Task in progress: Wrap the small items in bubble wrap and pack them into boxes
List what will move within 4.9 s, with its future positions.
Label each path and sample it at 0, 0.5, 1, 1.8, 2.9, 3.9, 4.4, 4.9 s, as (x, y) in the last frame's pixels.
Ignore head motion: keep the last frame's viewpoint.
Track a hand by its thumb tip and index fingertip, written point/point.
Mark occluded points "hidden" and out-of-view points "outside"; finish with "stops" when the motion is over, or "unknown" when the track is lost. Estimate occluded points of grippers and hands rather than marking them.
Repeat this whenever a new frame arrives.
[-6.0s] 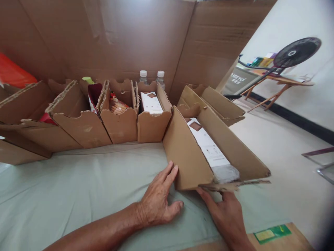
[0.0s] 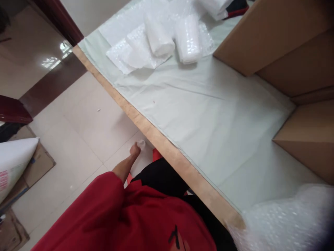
long bubble wrap strip: hidden hidden (307, 244) (251, 227) (320, 231) (301, 217) (316, 247) (261, 194)
small bubble wrap sheet: (141, 145) outside hidden hidden hidden hidden hidden hidden
left hand: (144, 146)/(141, 144) (58, 76)/(23, 56) (211, 83)/(214, 68) outside/(275, 245) (267, 152)/(270, 130) (241, 173)/(243, 153) (244, 158)/(237, 151) (313, 111)/outside

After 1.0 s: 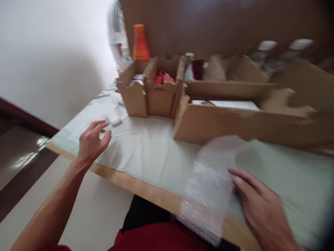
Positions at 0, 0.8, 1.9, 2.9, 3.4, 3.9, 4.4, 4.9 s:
long bubble wrap strip: (211, 188) (197, 204) (202, 175) (198, 173) (199, 184) (163, 171) (156, 152) (157, 150)
left hand: (113, 133)/(113, 127) (182, 205)/(185, 198) (157, 148)/(156, 138) (156, 166)/(154, 154) (148, 157)/(147, 155) (154, 127)/(156, 114) (147, 182)/(152, 164) (150, 165)/(147, 148)
right hand: (227, 174)/(223, 170) (221, 166)/(222, 163) (264, 192)/(276, 178) (256, 180)/(253, 168) (257, 197)/(260, 196) (179, 215)/(168, 195) (178, 174)/(170, 166) (171, 180)/(162, 172)

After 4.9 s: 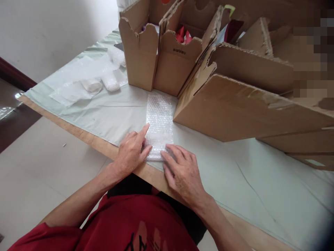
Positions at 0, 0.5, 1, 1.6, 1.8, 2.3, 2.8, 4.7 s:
long bubble wrap strip: (160, 129) (158, 137) (156, 141) (156, 149) (157, 150) (163, 153) (193, 181) (330, 97)
left hand: (148, 144)/(149, 124) (145, 157)/(150, 148) (145, 160)/(151, 149) (144, 160)/(150, 146) (145, 151)/(150, 138) (155, 161)/(157, 148) (174, 179)/(192, 155) outside/(284, 108)
right hand: (168, 161)/(161, 153) (166, 157)/(161, 153) (163, 161)/(157, 157) (165, 160)/(159, 155) (168, 164)/(164, 154) (169, 160)/(166, 155) (194, 189)/(190, 174) outside

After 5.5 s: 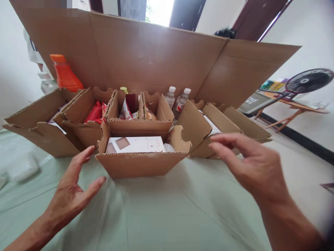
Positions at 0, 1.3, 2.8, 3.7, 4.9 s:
cardboard box with white carton: (142, 150) (129, 213) (184, 135) (180, 109) (180, 109)
cardboard box with orange snack packet: (157, 108) (157, 108) (157, 108) (157, 108) (176, 183)
left hand: (104, 174)/(92, 146) outside/(92, 214) (172, 201)/(173, 172) (169, 199)/(177, 187) (128, 246)/(138, 236)
right hand: (209, 140)/(207, 138) outside/(185, 222) (187, 159)/(193, 166) (196, 162)/(195, 154) (203, 228)/(190, 221)

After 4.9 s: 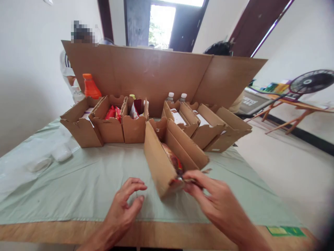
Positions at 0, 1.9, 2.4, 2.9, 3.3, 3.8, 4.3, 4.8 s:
cardboard box with orange snack packet: (172, 157) (179, 141) stops
curled bubble wrap piece: (40, 165) (40, 165) (41, 160) (42, 154) (130, 187) (138, 200) (125, 173) (125, 173)
left hand: (140, 194)/(147, 190) (141, 184)/(142, 164) (49, 159)/(52, 153) (50, 151)/(55, 149) (119, 191)/(129, 194) (118, 191)/(131, 182) (106, 176)/(118, 163) (112, 188)/(115, 173)

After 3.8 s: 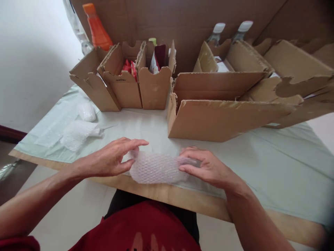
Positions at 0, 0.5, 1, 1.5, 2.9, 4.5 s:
curled bubble wrap piece: (157, 167) (141, 141) (140, 141) (140, 145) (146, 162) (184, 105)
left hand: (135, 157)/(149, 150) (125, 141)/(136, 130) (131, 152)/(133, 140) (130, 163)/(136, 156) (141, 164)/(137, 145) (158, 161)/(163, 153)
right hand: (177, 165)/(179, 166) (139, 166)/(137, 169) (146, 154)/(142, 151) (146, 160)/(142, 159) (155, 171)/(150, 165) (195, 102)/(181, 105)

